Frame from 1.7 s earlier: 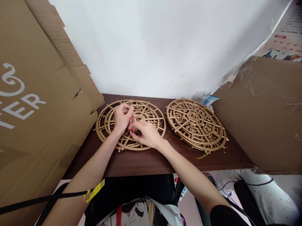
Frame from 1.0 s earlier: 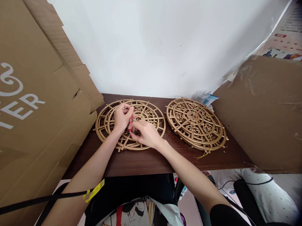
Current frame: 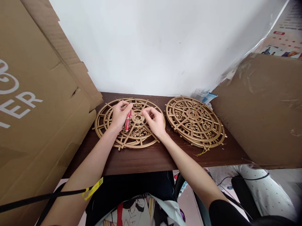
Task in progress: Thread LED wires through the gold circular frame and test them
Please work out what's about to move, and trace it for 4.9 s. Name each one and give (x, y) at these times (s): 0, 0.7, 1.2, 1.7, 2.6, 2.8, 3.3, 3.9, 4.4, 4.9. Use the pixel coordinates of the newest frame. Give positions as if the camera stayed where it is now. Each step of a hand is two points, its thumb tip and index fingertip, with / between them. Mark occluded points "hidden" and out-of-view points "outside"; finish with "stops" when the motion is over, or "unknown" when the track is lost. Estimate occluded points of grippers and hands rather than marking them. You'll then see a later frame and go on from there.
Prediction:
thin LED lead wires: hidden hidden hidden hidden (142, 117) (143, 109) (144, 110) (143, 111) (148, 105) (154, 103)
left hand: (134, 105)/(131, 107) (132, 104)/(130, 106) (133, 104)/(129, 106) (133, 104)/(130, 107) (132, 104)/(130, 106) (133, 104)/(130, 106) (143, 111)/(144, 113) (142, 110)/(140, 112) (144, 112)/(141, 116) (145, 113)/(144, 114)
right hand: (143, 112)/(142, 113) (141, 116)/(138, 112) (141, 116)/(139, 117) (140, 121)/(140, 121) (141, 118)/(141, 117) (144, 112)/(143, 110) (146, 110)/(144, 110) (144, 112)/(145, 116) (156, 105)/(154, 103) (157, 104)/(158, 102)

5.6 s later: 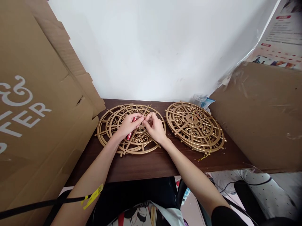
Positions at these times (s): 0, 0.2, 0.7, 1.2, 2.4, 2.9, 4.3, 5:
right hand: (144, 121)/(146, 121) (145, 121)/(145, 120) (149, 117)/(151, 113) (156, 114)/(158, 112) (149, 116)/(147, 114) (145, 118)/(143, 118) stops

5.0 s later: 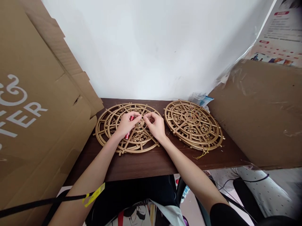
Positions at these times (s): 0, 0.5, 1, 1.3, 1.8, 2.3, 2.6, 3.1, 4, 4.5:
left hand: (143, 117)/(142, 117) (143, 118)/(142, 118) (143, 118)/(142, 119) (142, 118)/(141, 119) (142, 118)/(142, 119) (140, 117)/(139, 117) (139, 115)/(139, 116) (140, 116)/(140, 117) (140, 116)/(140, 117) (132, 117)/(130, 111)

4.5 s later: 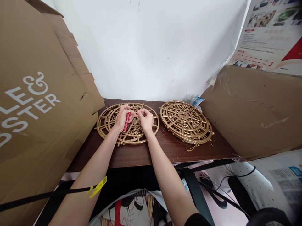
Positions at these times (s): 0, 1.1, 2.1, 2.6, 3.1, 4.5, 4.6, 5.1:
thin LED lead wires: (136, 113) (137, 112) (138, 111) (132, 113) (130, 114) (138, 114) stops
left hand: (130, 113)/(129, 108) (138, 114)/(137, 110) (138, 115)/(137, 112) (131, 109)/(129, 108) (130, 109)/(129, 108) (139, 117)/(139, 110) (139, 117)/(138, 110) (140, 117)/(139, 113)
right hand: (138, 111)/(138, 112) (139, 111)/(139, 111) (141, 110)/(140, 111) (134, 113)/(134, 115) (131, 116)/(131, 118) (140, 112)/(139, 113) stops

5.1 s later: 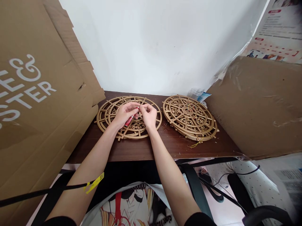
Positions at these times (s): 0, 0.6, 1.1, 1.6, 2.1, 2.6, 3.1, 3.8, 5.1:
red batteries held end to end: (131, 118) (130, 118) (131, 117) (130, 118) (130, 117) (130, 117) (128, 114) (123, 112) (122, 113)
thin LED lead wires: (139, 107) (139, 107) (139, 105) (142, 103) (140, 104) (142, 102) (140, 106) (126, 114) hidden
left hand: (141, 111)/(140, 106) (141, 111)/(140, 107) (139, 110)/(139, 106) (139, 110)/(138, 106) (139, 109)/(138, 106) (138, 108)/(137, 105) (132, 104)/(131, 102) (128, 102)/(127, 103) (128, 102)/(126, 105)
right hand: (141, 107)/(140, 108) (141, 107)/(140, 109) (141, 104)/(142, 105) (144, 101)/(143, 114) (140, 104)/(140, 116) (143, 102)/(144, 113) (147, 99)/(147, 101) (125, 115)/(126, 114) (121, 123)/(119, 119)

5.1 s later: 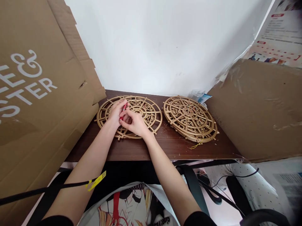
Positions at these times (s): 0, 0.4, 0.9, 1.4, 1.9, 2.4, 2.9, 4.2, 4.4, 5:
thin LED lead wires: hidden hidden hidden hidden hidden hidden hidden (133, 108) (136, 108) (144, 104)
right hand: (121, 122)/(120, 119) (124, 124)/(121, 120) (123, 123)/(121, 120) (123, 123)/(121, 119) (123, 123)/(121, 119) (123, 123)/(121, 119) (122, 124)/(121, 120) (139, 105)/(139, 99) (143, 104)/(147, 99) (146, 103)/(144, 103)

